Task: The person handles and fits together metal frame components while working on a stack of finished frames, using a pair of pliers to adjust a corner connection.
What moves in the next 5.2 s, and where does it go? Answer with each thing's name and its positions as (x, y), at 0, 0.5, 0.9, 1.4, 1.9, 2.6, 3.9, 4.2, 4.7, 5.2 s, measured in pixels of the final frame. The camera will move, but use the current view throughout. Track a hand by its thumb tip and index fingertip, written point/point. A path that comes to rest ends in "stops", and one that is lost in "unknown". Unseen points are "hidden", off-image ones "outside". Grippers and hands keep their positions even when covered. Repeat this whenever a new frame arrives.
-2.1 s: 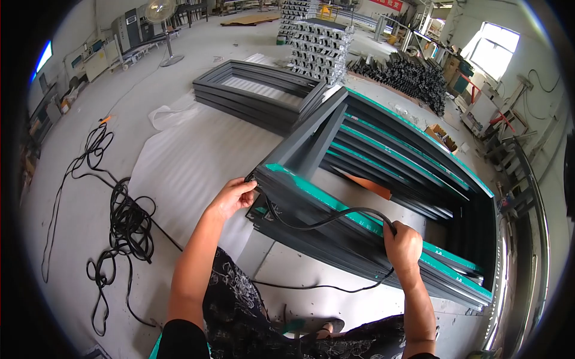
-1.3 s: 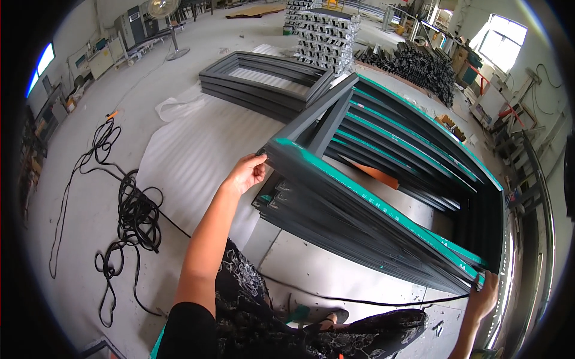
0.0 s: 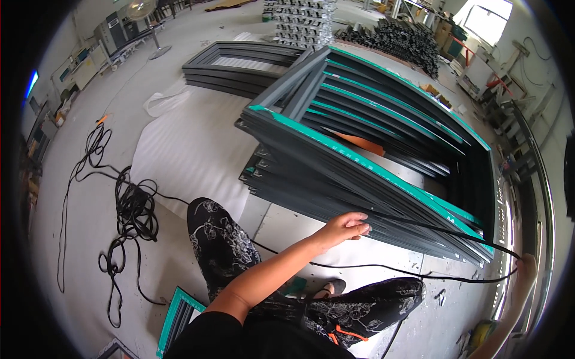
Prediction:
long black rubber seal strip: (422, 227) (423, 243) (381, 234) (382, 216) (351, 183) (348, 182) (357, 194) (362, 198) (371, 204) (378, 207)
left hand: (366, 226)/(367, 219) (384, 220)/(395, 215) (381, 218)/(374, 228) (374, 212)/(369, 222) (256, 146)/(255, 135) (269, 150)/(266, 142) (312, 175)/(314, 167) (317, 180)/(319, 170) (342, 195)/(346, 185) (357, 204)/(364, 199)
right hand: (518, 264)/(521, 261) (498, 282)/(495, 283) (405, 263)/(420, 240) (402, 227)/(402, 212) (412, 217)/(411, 208) (411, 213)/(412, 204) (394, 222)/(398, 216) (392, 223)/(395, 217) stops

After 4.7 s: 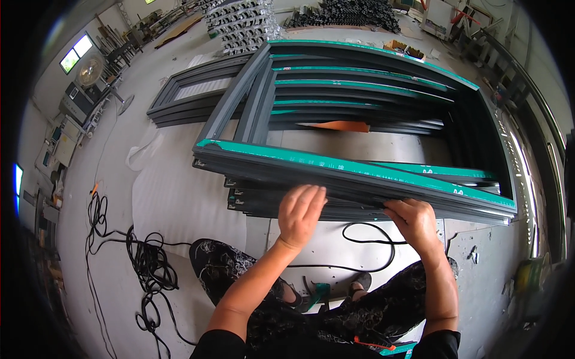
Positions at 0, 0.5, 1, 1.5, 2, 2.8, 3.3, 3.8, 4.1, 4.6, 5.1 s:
dark metal window frame with green tape: (355, 171) (355, 171) (355, 171) (355, 171) (355, 171) (355, 171) (355, 171) (355, 171) (355, 171) (355, 171) (360, 155)
long black rubber seal strip: (359, 201) (367, 201) (401, 205) (414, 208) (422, 211) (436, 214) (442, 213) (426, 211) (412, 207) (392, 200) (390, 187)
left hand: (324, 200)/(324, 190) (345, 205)/(349, 198) (346, 200)/(348, 199) (362, 201)/(365, 199) (384, 207)/(388, 204) (409, 214)/(417, 208) (422, 221)/(430, 213) (366, 209)/(376, 204) (264, 188)/(269, 180) (208, 177)/(204, 163) (280, 206)/(284, 198)
right hand: (387, 212)/(390, 205) (385, 212)/(388, 205) (449, 223)/(456, 214) (465, 220)/(468, 218) (459, 225)/(462, 220) (459, 221)/(465, 220) (460, 220)/(465, 218) (460, 220)/(465, 217) (461, 220)/(465, 217) (465, 220)/(471, 218) (470, 195)/(475, 192)

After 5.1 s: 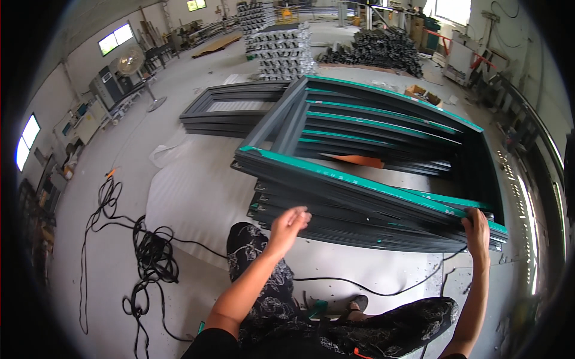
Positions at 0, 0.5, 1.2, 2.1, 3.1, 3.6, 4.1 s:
dark metal window frame with green tape: (373, 188) (353, 210) (329, 164) (333, 175) stops
long black rubber seal strip: (395, 211) (411, 278) (411, 278) (324, 248) (390, 275) (388, 294) (388, 288)
left hand: (302, 213)/(306, 209) (309, 200)/(325, 203) (321, 204)/(326, 215) (310, 188)/(314, 177) (321, 200)/(323, 191) (319, 199)/(321, 194) (310, 192)/(313, 183)
right hand: (465, 222)/(469, 218) (436, 254)/(446, 250) (351, 208)/(359, 204) (320, 272)/(338, 250) (409, 307)/(414, 299) (409, 307)/(402, 309) (410, 306)/(402, 308)

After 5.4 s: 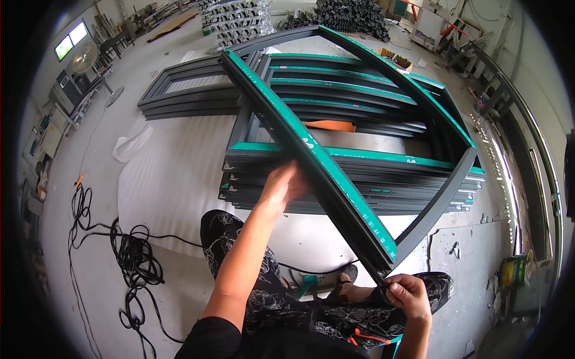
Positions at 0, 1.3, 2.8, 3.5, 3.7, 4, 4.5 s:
long black rubber seal strip: (368, 265) (368, 273) (373, 274) (376, 277) (377, 278) (377, 278) (388, 285)
left hand: (296, 160)/(301, 168) (310, 184)/(316, 189) (331, 209)/(333, 215) (341, 224)/(342, 230) (345, 231)/(346, 235) (348, 232)/(352, 240) (342, 225)/(345, 234)

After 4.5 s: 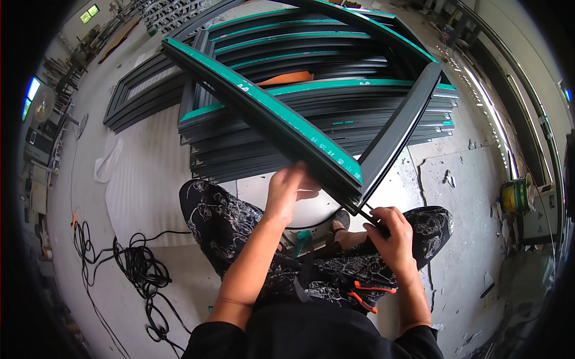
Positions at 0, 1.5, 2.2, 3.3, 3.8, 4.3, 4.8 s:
dark metal window frame with green tape: (262, 106) (262, 106) (260, 99) (243, 83) (236, 82) (233, 84) (231, 93)
long black rubber seal strip: (364, 215) (357, 216) (360, 218) (256, 211) (258, 211) (260, 214) (262, 217)
left hand: (303, 163)/(312, 173) (321, 181)/(325, 188) (322, 139)/(318, 126) (248, 178)/(244, 184) (247, 171)/(240, 175) (249, 178)/(249, 184) (257, 222)/(270, 227)
right hand: (369, 223)/(373, 215) (370, 227)/(374, 222) (370, 129)/(384, 136) (306, 137)/(323, 151) (306, 137)/(324, 153) (312, 144)/(325, 152) (359, 281)/(354, 260)

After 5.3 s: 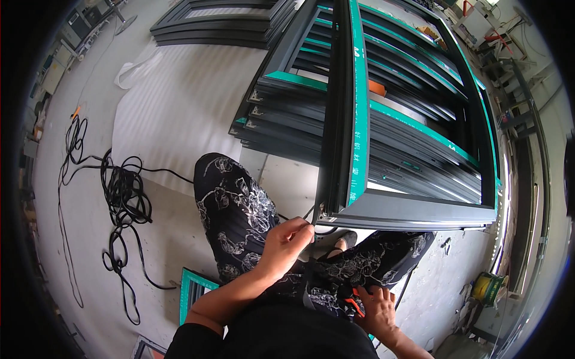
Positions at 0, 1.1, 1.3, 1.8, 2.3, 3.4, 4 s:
long black rubber seal strip: (313, 223) (309, 218) (310, 218) (311, 218) (310, 220) (320, 238) (323, 226)
orange-handled pliers: (356, 302) (316, 254) (317, 253) (316, 251) (339, 267) (356, 300) (356, 300)
left hand: (310, 228)/(311, 238) (298, 222)/(293, 219) (297, 223)/(295, 217) (291, 223)/(297, 216) (299, 225)/(297, 223) (306, 212)/(300, 211) (313, 203)/(301, 205)
right hand: (357, 316)/(362, 289) (317, 276)/(321, 238) (317, 275)/(320, 236) (317, 271)/(321, 236) (340, 283)/(346, 256) (332, 255)/(338, 248) (344, 238)/(341, 226)

